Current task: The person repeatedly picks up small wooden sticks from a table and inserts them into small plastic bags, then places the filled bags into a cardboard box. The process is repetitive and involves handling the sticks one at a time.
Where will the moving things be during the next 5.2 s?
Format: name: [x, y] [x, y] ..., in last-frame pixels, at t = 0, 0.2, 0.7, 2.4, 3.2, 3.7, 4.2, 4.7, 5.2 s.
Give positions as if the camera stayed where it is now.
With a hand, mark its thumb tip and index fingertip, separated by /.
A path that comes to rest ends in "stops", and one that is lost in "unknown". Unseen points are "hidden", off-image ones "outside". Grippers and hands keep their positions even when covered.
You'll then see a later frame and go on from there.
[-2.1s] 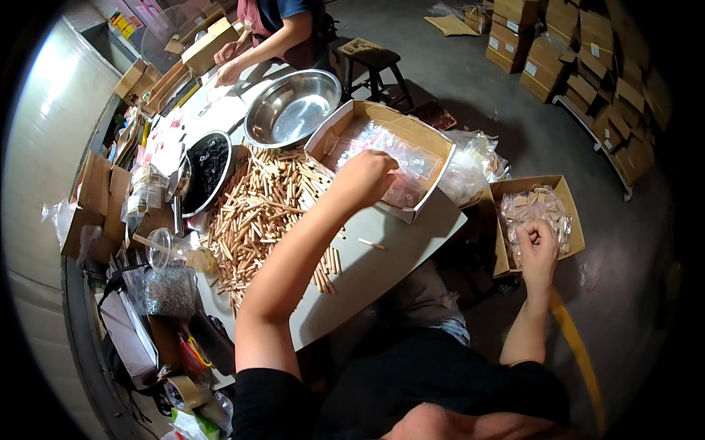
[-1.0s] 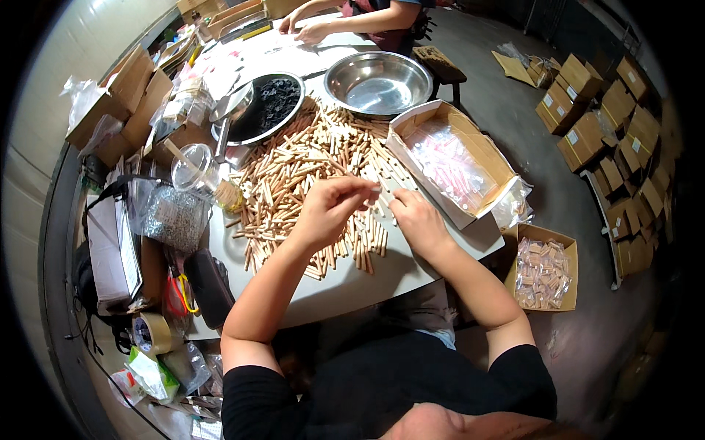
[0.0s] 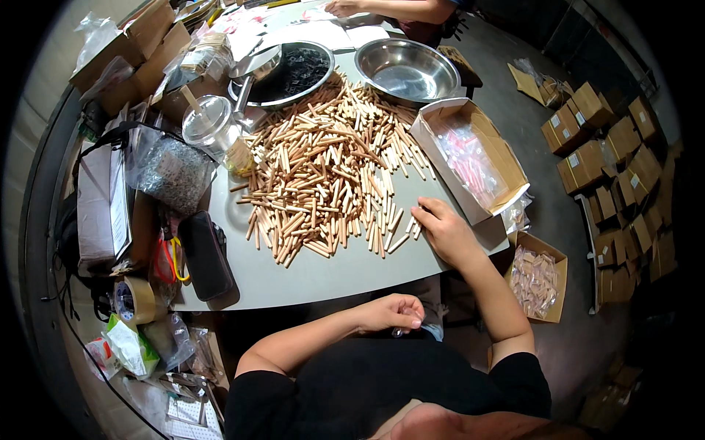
small clear plastic bag: [401, 328] [424, 312] [423, 305] [460, 285] hidden hidden hidden hidden hidden
small clear plastic bag: hidden hidden hidden hidden [476, 179] [462, 171] [370, 309] [401, 301] [405, 303]
small bunch of wooden sticks: [414, 227] [428, 242] [411, 290] hidden hidden hidden hidden hidden hidden
small bunch of wooden sticks: hidden hidden hidden hidden hidden [392, 240] [394, 237] [399, 265] [402, 300]
left hand: [420, 325]/[417, 320] [432, 311]/[429, 305] [432, 304]/[434, 298] [454, 281]/[457, 274] [469, 182]/[466, 175] [463, 167]/[458, 168] [370, 314]/[364, 310] [410, 306]/[407, 306] [417, 312]/[424, 299]
right hand: [426, 224]/[416, 211] [439, 242]/[431, 227] [430, 296]/[419, 284] [463, 285]/[470, 280] [515, 278]/[519, 282] [424, 260]/[422, 245] [404, 242]/[395, 212] [407, 264]/[397, 252] [418, 307]/[408, 297]

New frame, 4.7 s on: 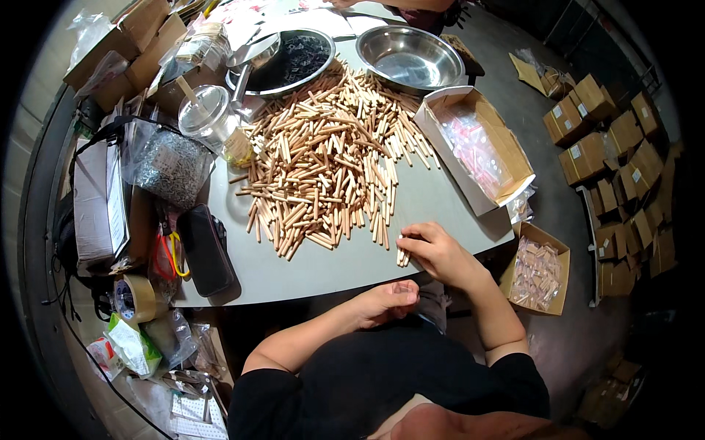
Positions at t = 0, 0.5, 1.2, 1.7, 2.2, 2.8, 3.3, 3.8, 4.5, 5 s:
small clear plastic bag: [405, 293] [410, 295] [443, 292] [549, 276] hidden hidden hidden hidden hidden hidden
small clear plastic bag: hidden hidden hidden [493, 173] [490, 143] [339, 246] [384, 307] [397, 310] [405, 296] [413, 298]
small bunch of wooden sticks: [403, 256] [407, 293] hidden hidden hidden hidden hidden hidden hidden hidden
small bunch of wooden sticks: hidden hidden hidden hidden hidden hidden [406, 226] [396, 245] [408, 218] [403, 286]
left hand: [415, 298]/[412, 298] [422, 304]/[429, 291] [437, 289]/[437, 286] [487, 173]/[487, 170] [486, 140]/[488, 136] [335, 241]/[344, 238] [380, 313]/[384, 307] [406, 325]/[405, 317] [420, 310]/[409, 307] [423, 301]/[417, 296]
right hand: [412, 256]/[401, 243] [423, 299]/[413, 290] [449, 294]/[456, 290] [538, 273]/[541, 280] [473, 265]/[479, 261] [411, 215]/[400, 202] [414, 224]/[397, 209] [412, 239]/[401, 231] [418, 215]/[407, 205] [422, 290]/[411, 280]

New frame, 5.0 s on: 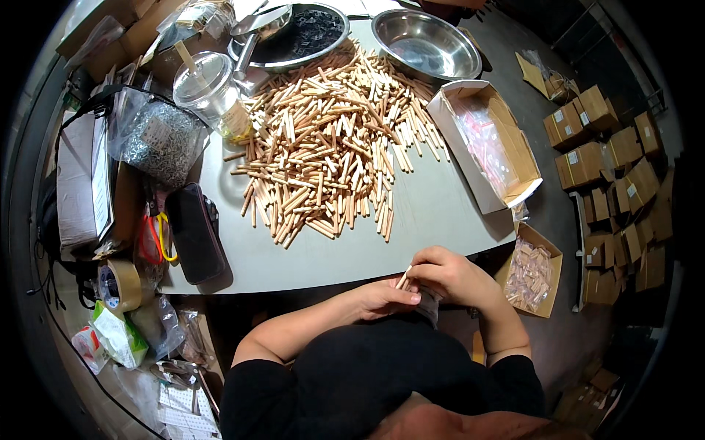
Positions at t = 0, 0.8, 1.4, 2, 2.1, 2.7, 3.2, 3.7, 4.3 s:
small clear plastic bag: [412, 293] [412, 293] [441, 288] hidden hidden hidden hidden hidden hidden
left hand: [423, 296]/[416, 290] [428, 309]/[433, 287] [427, 285]/[427, 282] [380, 255]/[382, 229] [378, 256]/[380, 231] [379, 260]/[379, 234] [390, 244]/[364, 195] [395, 266]/[394, 225] [374, 259]/[367, 209]
right hand: [423, 285]/[413, 275] [423, 297]/[423, 291] [447, 291]/[453, 287] [465, 249]/[468, 244] [423, 230]/[422, 221] [403, 233]/[401, 224] [463, 253]/[459, 246] [536, 211]/[542, 202] [381, 256]/[386, 198]

